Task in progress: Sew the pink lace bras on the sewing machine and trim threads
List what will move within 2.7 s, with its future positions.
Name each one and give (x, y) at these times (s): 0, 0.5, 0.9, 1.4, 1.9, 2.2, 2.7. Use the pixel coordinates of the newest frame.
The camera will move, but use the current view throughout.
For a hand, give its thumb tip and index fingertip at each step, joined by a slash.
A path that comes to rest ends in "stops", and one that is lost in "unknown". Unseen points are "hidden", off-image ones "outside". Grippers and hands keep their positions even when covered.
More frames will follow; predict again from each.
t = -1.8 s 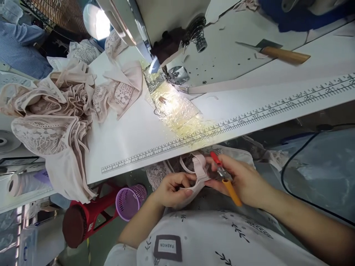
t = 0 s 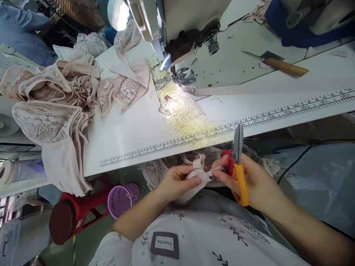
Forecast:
scissors with red and orange handles: (237, 164) (229, 162) (250, 194) (236, 199) (237, 199) (236, 199) (255, 187)
pink lace bra: (194, 181) (190, 181) (188, 177) (192, 183) stops
left hand: (202, 182)/(204, 176) (202, 175)/(188, 171) (199, 170)/(186, 165) (205, 174)/(190, 169) (204, 175)/(191, 171) (204, 173)/(191, 170) (208, 178)/(193, 171)
right hand: (214, 170)/(221, 168) (205, 167)/(211, 166) (239, 193)/(229, 181) (227, 210)/(238, 212) (227, 211)/(243, 214) (223, 208)/(243, 212) (228, 191)/(237, 184)

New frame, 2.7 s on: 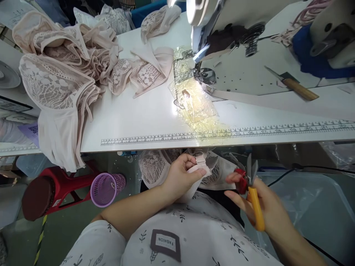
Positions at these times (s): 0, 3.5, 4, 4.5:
scissors with red and orange handles: (250, 188) (183, 185) (195, 185) (208, 185)
pink lace bra: (195, 176) (168, 175) (164, 187) (171, 189)
left hand: (211, 171)/(195, 164) (171, 185)/(171, 184) (150, 180)/(157, 178) (153, 180)/(149, 171)
right hand: (225, 188)/(232, 184) (182, 182)/(187, 185) unknown

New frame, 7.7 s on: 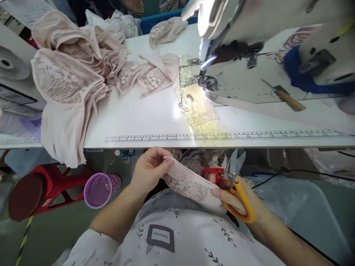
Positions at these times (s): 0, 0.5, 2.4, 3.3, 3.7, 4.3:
scissors with red and orange handles: (232, 185) (211, 174) (243, 154) (243, 147) (223, 168) (221, 187)
pink lace bra: (191, 185) (175, 192) (201, 181) (199, 182) (193, 178) (188, 179)
left hand: (174, 160)/(170, 160) (171, 158)/(168, 136) (210, 166)/(204, 169) (214, 167)/(207, 168) (203, 154)/(197, 157) (186, 150)/(179, 154)
right hand: (210, 188)/(211, 187) (196, 183)/(193, 180) (215, 158)/(222, 157) (216, 154)/(218, 150) (199, 173)/(208, 170) (202, 184)/(207, 181)

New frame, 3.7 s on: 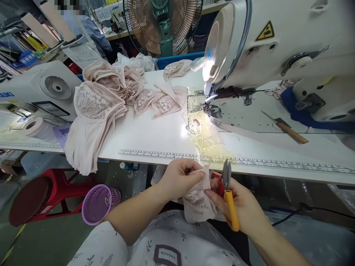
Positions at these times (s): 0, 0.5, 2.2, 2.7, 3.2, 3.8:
scissors with red and orange handles: (227, 192) (227, 212) (248, 210) hidden hidden (252, 224)
left hand: (208, 175)/(202, 177) (191, 169)/(185, 173) (193, 171)/(182, 167) (196, 175)/(186, 171) (190, 171)/(182, 168) (189, 169)/(185, 169)
right hand: (204, 194)/(213, 192) (207, 206)/(212, 204) (226, 205)/(222, 205) unknown

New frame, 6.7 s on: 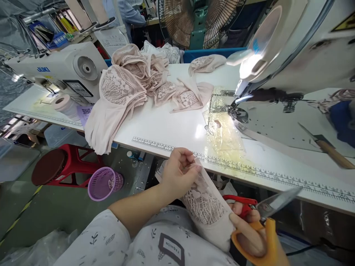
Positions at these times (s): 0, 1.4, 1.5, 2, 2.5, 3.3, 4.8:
scissors with red and orange handles: (262, 218) (232, 191) (235, 192) (239, 189) (238, 191) (223, 208) (220, 208)
pink lace bra: (206, 205) (195, 199) (197, 199) (196, 199) (196, 199) (194, 194) (198, 193)
left hand: (201, 168)/(190, 157) (207, 189)/(213, 177) (210, 190)/(211, 182) (213, 188)/(208, 190) (215, 187)/(204, 187) (209, 178)/(200, 179) (209, 178)/(195, 178)
right hand: (229, 210)/(233, 215) (208, 189)/(212, 186) (213, 188)/(215, 186) (212, 186)/(216, 182) (219, 194)/(215, 184) (210, 210)/(223, 218) (207, 206)/(226, 217)

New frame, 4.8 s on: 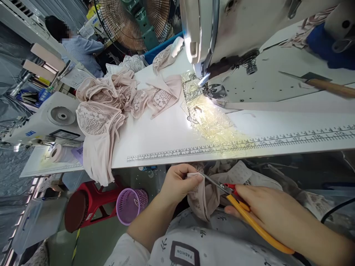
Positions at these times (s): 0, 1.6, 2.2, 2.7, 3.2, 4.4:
scissors with red and orange handles: (236, 201) (253, 195) (250, 193) (248, 192) (239, 195) (243, 228)
pink lace bra: (202, 197) (219, 211) (216, 204) (217, 199) (208, 196) (196, 247)
left hand: (206, 177)/(196, 180) (207, 185)/(205, 185) (208, 183)/(205, 178) (210, 178)/(208, 178) (196, 175)/(193, 175) (158, 219)/(164, 210)
right hand: (220, 204)/(246, 209) (226, 202)/(236, 200) unknown

